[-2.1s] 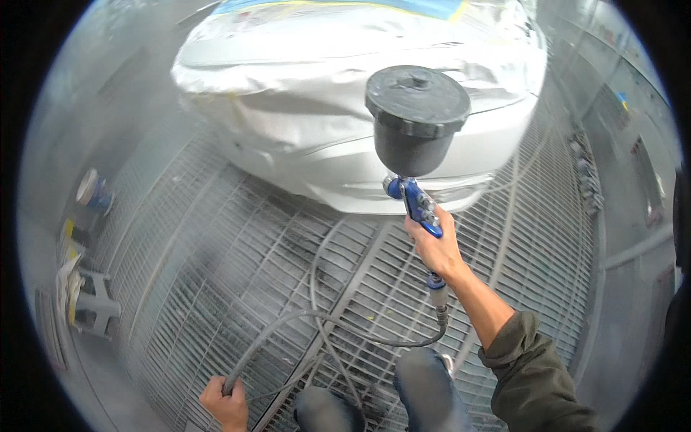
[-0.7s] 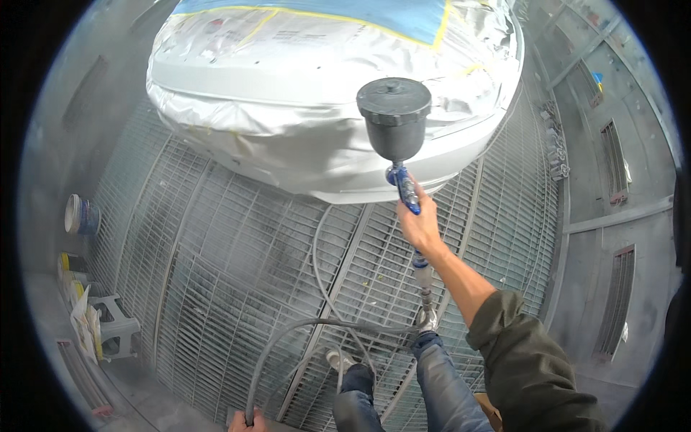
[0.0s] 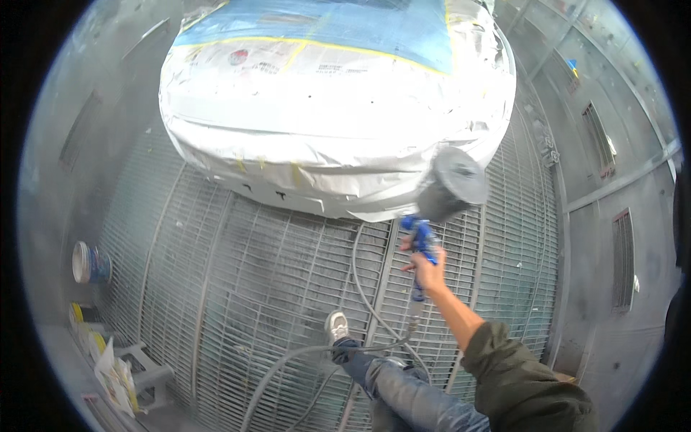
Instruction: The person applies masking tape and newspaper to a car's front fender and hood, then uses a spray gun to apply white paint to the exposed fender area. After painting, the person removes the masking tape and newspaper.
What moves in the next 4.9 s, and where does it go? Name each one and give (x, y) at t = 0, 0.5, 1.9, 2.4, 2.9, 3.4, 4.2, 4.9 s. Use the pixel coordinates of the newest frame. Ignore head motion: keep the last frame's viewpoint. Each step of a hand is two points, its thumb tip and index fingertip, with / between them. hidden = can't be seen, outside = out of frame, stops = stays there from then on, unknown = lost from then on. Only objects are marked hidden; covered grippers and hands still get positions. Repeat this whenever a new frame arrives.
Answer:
blue spray gun with grey cup: (422, 229) (486, 177) (154, 94) (159, 79) (277, 98) (493, 112) (203, 42) (222, 56)
grey air hose: (306, 350) (293, 295) (107, 218) (123, 224) (201, 277) (298, 306) (164, 258) (208, 296)
left hand: outside (186, 364)/(178, 367) (74, 276)/(77, 280) (80, 275)/(82, 276) (108, 289)/(108, 292) (161, 345)/(158, 339) (90, 323)/(96, 330) (105, 325)/(111, 337)
right hand: (412, 256)/(405, 239) (469, 200)/(469, 195) (144, 107)/(159, 96) (153, 93)/(153, 96) (259, 119)/(268, 124) (484, 126)/(485, 128) (196, 48)/(195, 56) (220, 62)/(221, 68)

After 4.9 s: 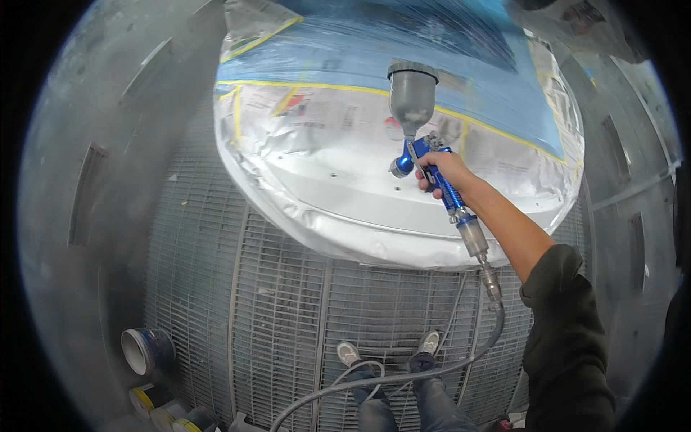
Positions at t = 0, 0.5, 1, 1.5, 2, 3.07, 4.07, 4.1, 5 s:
blue spray gun with grey cup: (417, 148) (560, 189) (600, 200) (530, 321) (409, 319) (375, 296) (461, 292) (461, 293) (396, 295)
grey air hose: (394, 379) (456, 382) (478, 352) (346, 377) (285, 323) (281, 317) (333, 285) (332, 285) (278, 316)
left hand: outside outside outside (234, 395)/(232, 390) (224, 327)/(226, 332) (225, 344)/(219, 342) (269, 333)/(265, 333) (268, 332)/(263, 332) (234, 339)/(235, 349)
right hand: (420, 161)/(420, 168) (560, 199)/(558, 204) (596, 210)/(594, 207) (517, 332)/(520, 322) (396, 326)/(402, 316) (367, 301)/(367, 294) (451, 290)/(455, 284) (451, 291)/(454, 284) (385, 303)/(384, 295)

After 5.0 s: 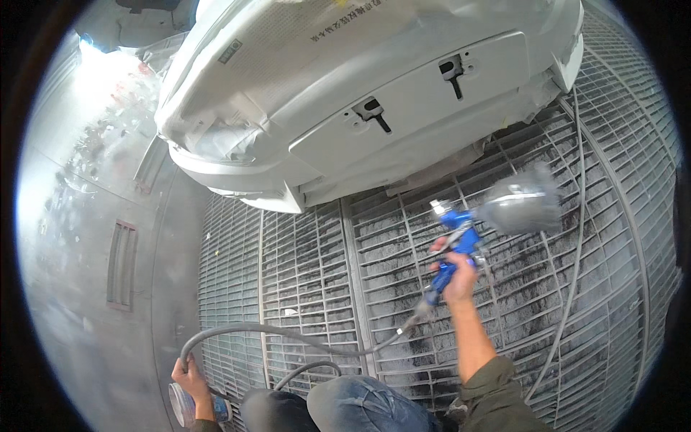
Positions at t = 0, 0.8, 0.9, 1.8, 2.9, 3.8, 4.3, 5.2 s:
blue spray gun with grey cup: (463, 229) (374, 246) (388, 246) (431, 231) (542, 157) (349, 146) (609, 51) (183, 216)
grey air hose: (272, 329) (238, 336) (244, 338) (285, 312) (359, 313) (305, 325) (419, 308) (232, 379)
left hand: (187, 354)/(191, 370) (166, 365)/(177, 383) (167, 365)/(180, 381) (194, 358)/(191, 369) (241, 336)/(228, 354) (207, 355)/(206, 373) (259, 343)/(248, 360) (154, 377)/(158, 376)
right hand: (450, 255)/(442, 239) (366, 268)/(355, 258) (379, 270)/(369, 255) (415, 246)/(412, 242) (533, 199)/(536, 158) (360, 194)/(359, 191) (613, 90)/(611, 95) (190, 256)/(197, 215)

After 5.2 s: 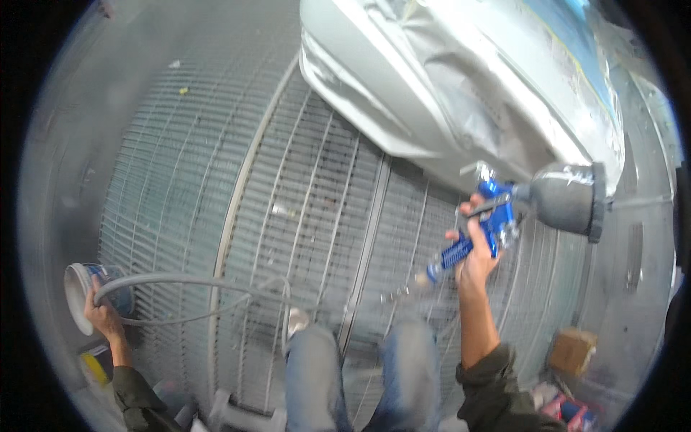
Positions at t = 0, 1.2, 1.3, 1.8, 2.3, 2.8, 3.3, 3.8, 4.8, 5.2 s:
blue spray gun with grey cup: (499, 203) hidden hidden outside outside (356, 9) (461, 177) (343, 84) (400, 201) (342, 144)
grey air hose: (221, 283) hidden (75, 371) hidden (85, 112) (88, 191) (179, 243) (151, 232) (219, 176) (202, 165)

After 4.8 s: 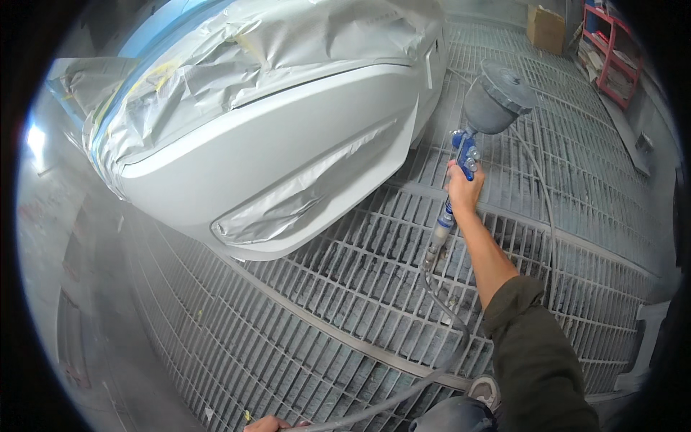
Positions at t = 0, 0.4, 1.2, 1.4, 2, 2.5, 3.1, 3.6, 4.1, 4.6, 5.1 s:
blue spray gun with grey cup: (468, 145) (401, 201) (357, 225) (418, 182) (357, 226) (248, 276) (349, 298) (344, 275) (445, 192) (407, 254) (315, 224)
grey air hose: (416, 388) (393, 412) (410, 408) (411, 397) outside outside (290, 425) (304, 418) (361, 375) (355, 417) outside
left hand: outside outside outside outside outside outside (184, 403)/(185, 429) (209, 410)/outside (257, 404)/(246, 422) (259, 403)/(245, 419) outside
right hand: (451, 169)/(447, 165) (394, 233)/(392, 230) (360, 257)/(350, 247) (411, 209)/(408, 205) (361, 249)/(359, 244) (263, 303)/(252, 275) (342, 318)/(339, 303) (337, 294)/(334, 290) (432, 209)/(429, 202) (407, 284)/(394, 256) (304, 281)/(309, 248)

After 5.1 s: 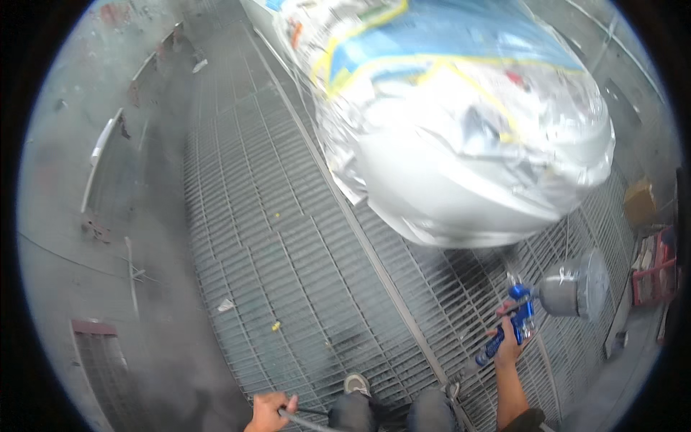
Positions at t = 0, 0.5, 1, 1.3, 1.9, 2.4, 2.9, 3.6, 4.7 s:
blue spray gun with grey cup: (525, 303) (544, 303) (530, 291) (478, 331) (359, 293) (345, 254) (364, 242) (360, 261) (367, 290)
grey air hose: (315, 427) (256, 374) (203, 304) (180, 262) (271, 246) (264, 224) (255, 221) (260, 199) (284, 224)
left hand: (297, 401)/(285, 408) (184, 375)/(174, 381) (184, 293)/(195, 293) (191, 230)/(182, 229) (279, 198)/(270, 193) (271, 185)/(266, 182) (261, 185)/(251, 182) (271, 196)/(262, 193) (282, 186)/(277, 183)
right hand: (507, 317)/(512, 305) (522, 318)/(528, 305) (489, 292)/(500, 294) (441, 315)/(455, 312) (347, 283)/(363, 286) (331, 248)/(343, 244) (349, 234)/(351, 233) (342, 259)/(348, 255) (352, 282)/(366, 283)

